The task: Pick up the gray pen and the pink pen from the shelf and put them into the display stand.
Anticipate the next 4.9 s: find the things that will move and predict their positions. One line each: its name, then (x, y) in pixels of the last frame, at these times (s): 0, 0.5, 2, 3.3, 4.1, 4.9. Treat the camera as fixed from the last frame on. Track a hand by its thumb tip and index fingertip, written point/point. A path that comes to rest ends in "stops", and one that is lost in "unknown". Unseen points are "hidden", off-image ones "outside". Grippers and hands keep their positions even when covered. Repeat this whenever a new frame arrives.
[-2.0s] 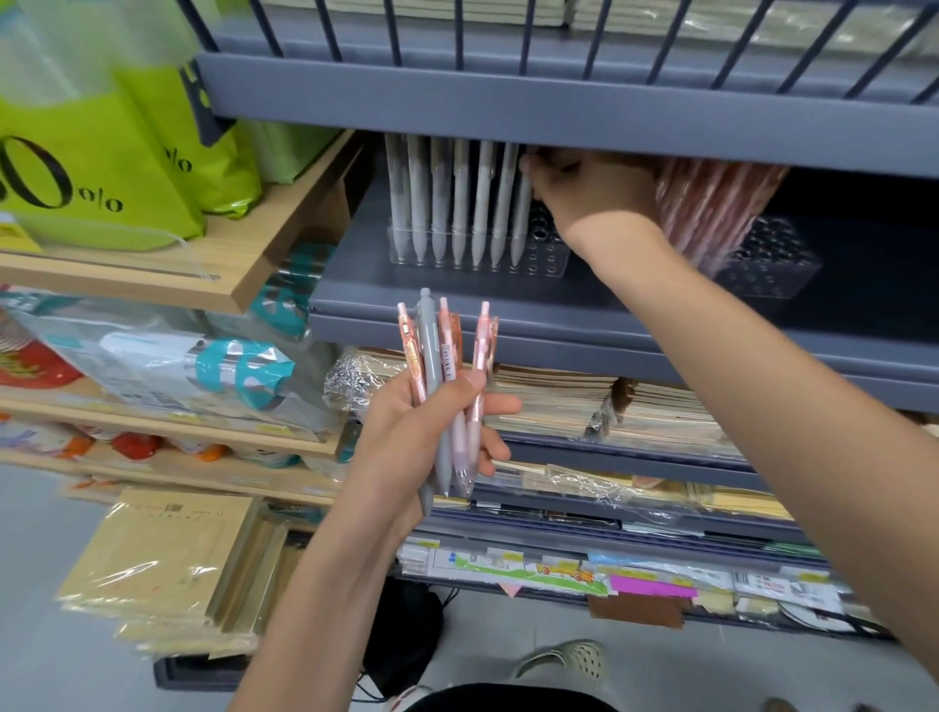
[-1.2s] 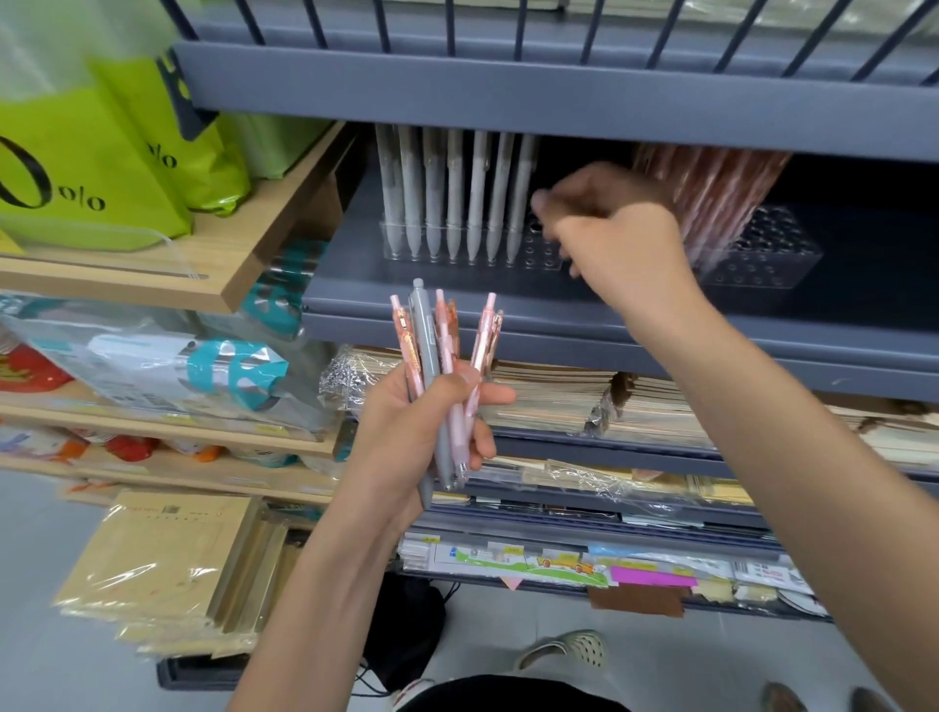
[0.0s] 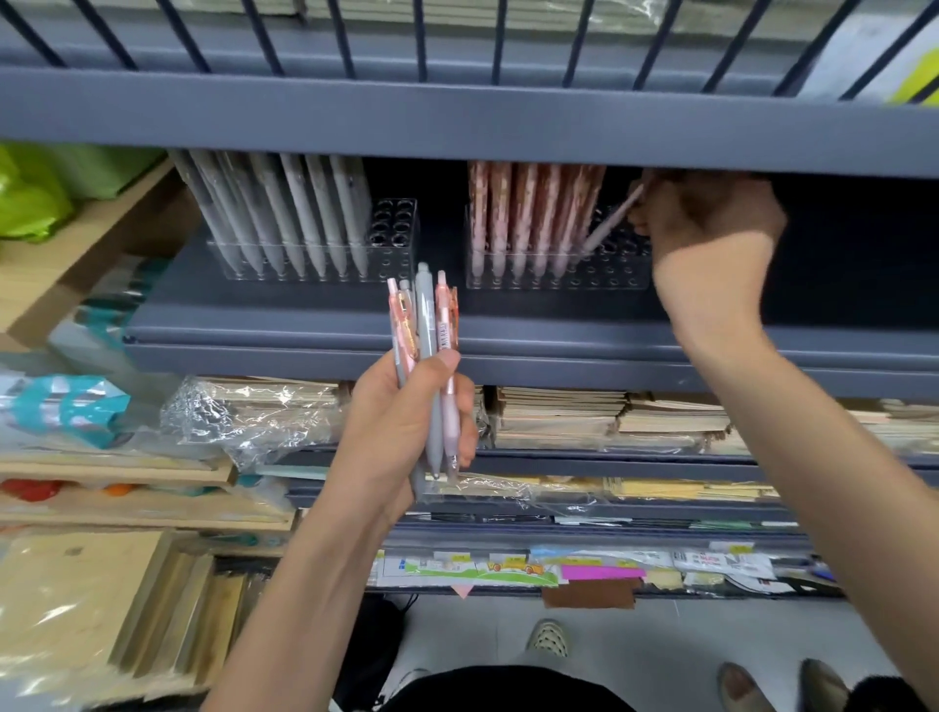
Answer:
pink pen: (612, 222) (592, 227) (596, 217) (596, 217) hidden hidden
pink pen: (446, 370) (448, 374) (655, 189) hidden hidden hidden
gray pen: (430, 355) (433, 369) (487, 375) (464, 396) (354, 334) hidden
gray pen: (408, 308) (408, 330) (467, 330) (447, 369) (291, 392) (277, 377)
pink pen: (401, 339) (394, 350) (449, 345) (423, 381) (265, 407) (251, 351)
gray pen: hidden hidden hidden (408, 394) (249, 425) (227, 375)
left hand: (451, 351)/(451, 353) (451, 352)/(459, 362) (485, 360)/(503, 352) (458, 387)/(472, 385) (313, 409)/(332, 409) (259, 348)/(302, 367)
right hand: (660, 185)/(655, 180) (610, 169)/(610, 204) (739, 195)/(722, 184) (652, 164)/(639, 169) (351, 328)/(349, 315) (409, 162)/(413, 171)

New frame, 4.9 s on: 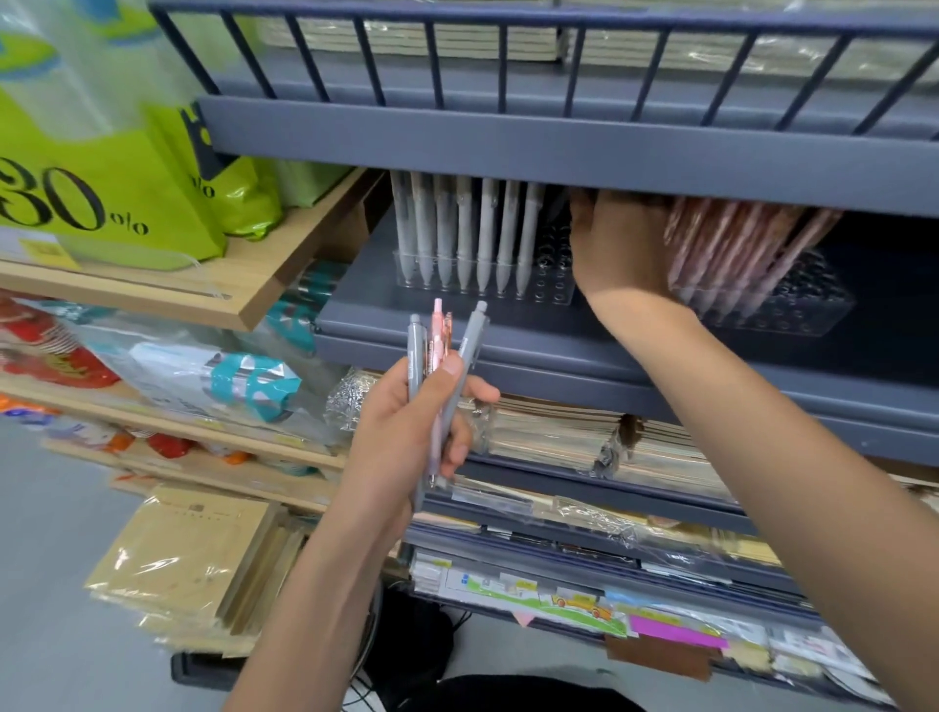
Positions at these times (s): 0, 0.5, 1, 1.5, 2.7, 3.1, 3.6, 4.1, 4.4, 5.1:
gray pen: (456, 382) (449, 383) (438, 392) (455, 395) (588, 207) hidden hidden hidden hidden hidden
pink pen: (437, 355) (426, 357) (412, 375) (430, 381) (440, 413) (438, 411) (461, 398) (660, 330) (918, 271) hidden
gray pen: (415, 374) (405, 379) (392, 394) (410, 394) (406, 403) (398, 409) (418, 400) (514, 377) (599, 387) (665, 379)
left hand: (452, 354)/(473, 375) (443, 355)/(459, 371) (427, 369)/(445, 383) (443, 375)/(457, 386) (433, 406)/(436, 408) (439, 403)/(443, 416) (452, 387)/(471, 408) (514, 353)/(555, 388) (605, 361)/(617, 372) (659, 360)/(688, 361)
right hand: (591, 191)/(588, 200) (598, 192)/(587, 203) (581, 191)/(570, 207) (538, 271)/(526, 278) (598, 212)/(597, 212) (575, 186)/(586, 174) (518, 267)/(517, 298) (710, 288)/(691, 299) outside (827, 219)/(801, 210)

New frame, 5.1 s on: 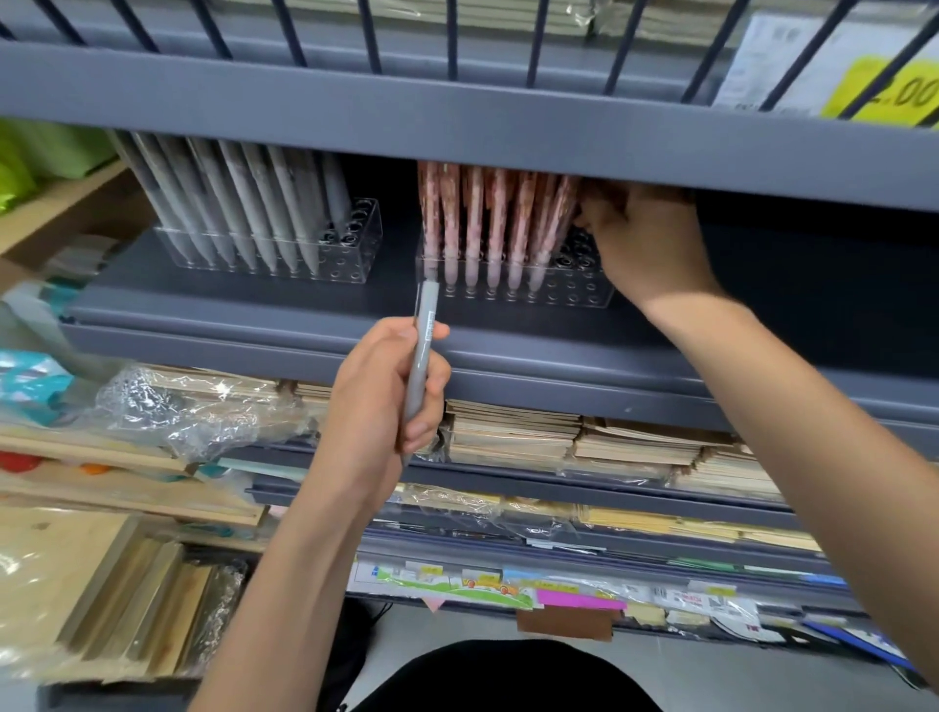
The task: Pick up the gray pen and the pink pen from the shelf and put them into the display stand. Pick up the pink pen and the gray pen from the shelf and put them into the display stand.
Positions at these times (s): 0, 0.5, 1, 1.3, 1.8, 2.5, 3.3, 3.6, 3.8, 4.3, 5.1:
gray pen: (420, 355) (395, 371) (367, 359) (361, 212) (316, 185) (325, 189) hidden hidden hidden hidden hidden
left hand: (412, 336)/(443, 336) (386, 371)/(412, 346) (358, 375)/(362, 358) (259, 335)/(257, 304) (263, 338)/(249, 298) (261, 344)/(248, 301) (253, 664)/(272, 669) outside outside (721, 663)/(746, 683) outside
right hand: (590, 190)/(580, 181) (607, 199)/(594, 202) (375, 322)/(379, 324) (414, 187)/(407, 199) (320, 133)/(344, 156) (315, 130)/(352, 154) outside outside outside outside outside

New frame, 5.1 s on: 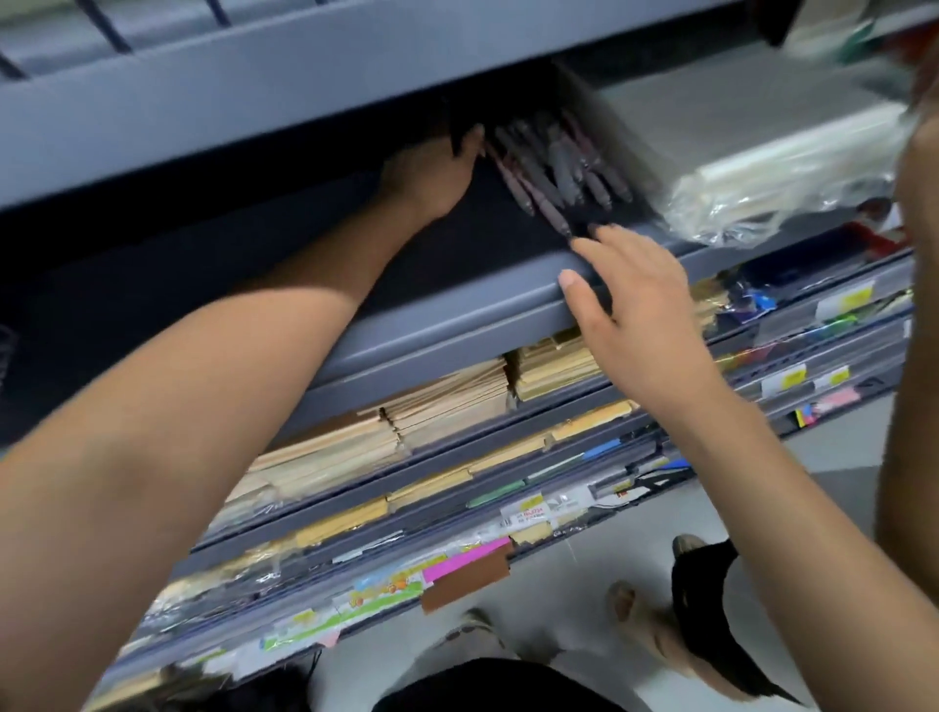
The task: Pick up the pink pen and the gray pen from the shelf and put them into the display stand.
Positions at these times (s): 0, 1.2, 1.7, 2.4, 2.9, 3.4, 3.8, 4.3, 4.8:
left hand: (472, 127)/(443, 131) (509, 98)/(502, 95) unknown
right hand: (570, 273)/(580, 241) (560, 261)/(554, 238) (569, 236)/(577, 234) (587, 234)/(587, 241) (577, 240)/(580, 258) (543, 241)/(561, 216) (543, 239)/(560, 211) (518, 239)/(524, 235) (581, 232)/(593, 242)

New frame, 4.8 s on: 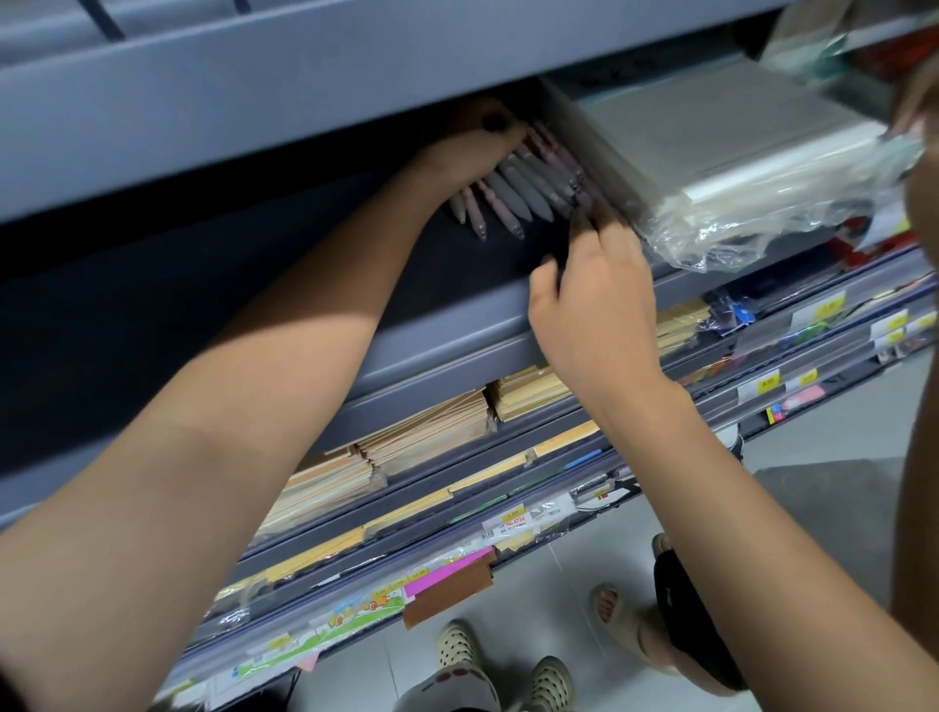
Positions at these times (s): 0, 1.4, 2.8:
left hand: (520, 122)/(520, 124) (557, 138)/(541, 134) (565, 138)/(551, 138)
right hand: (562, 253)/(574, 262) (578, 265)/(580, 267) (597, 244)/(594, 258)

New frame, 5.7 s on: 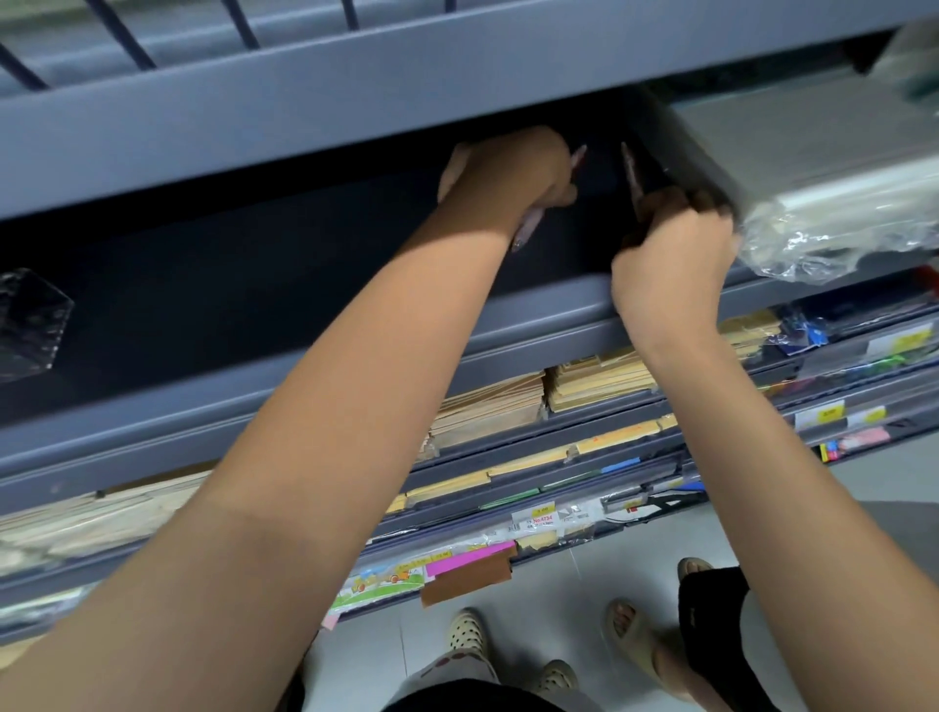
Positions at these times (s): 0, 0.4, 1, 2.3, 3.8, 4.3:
bunch of pink and gray pens: (537, 203) (509, 195) (465, 182) outside outside outside
pink pen: (634, 182) (631, 180) (619, 177) outside outside outside
right hand: (656, 245)/(652, 207) (647, 236)/(654, 205) (629, 168)/(663, 175) outside outside outside

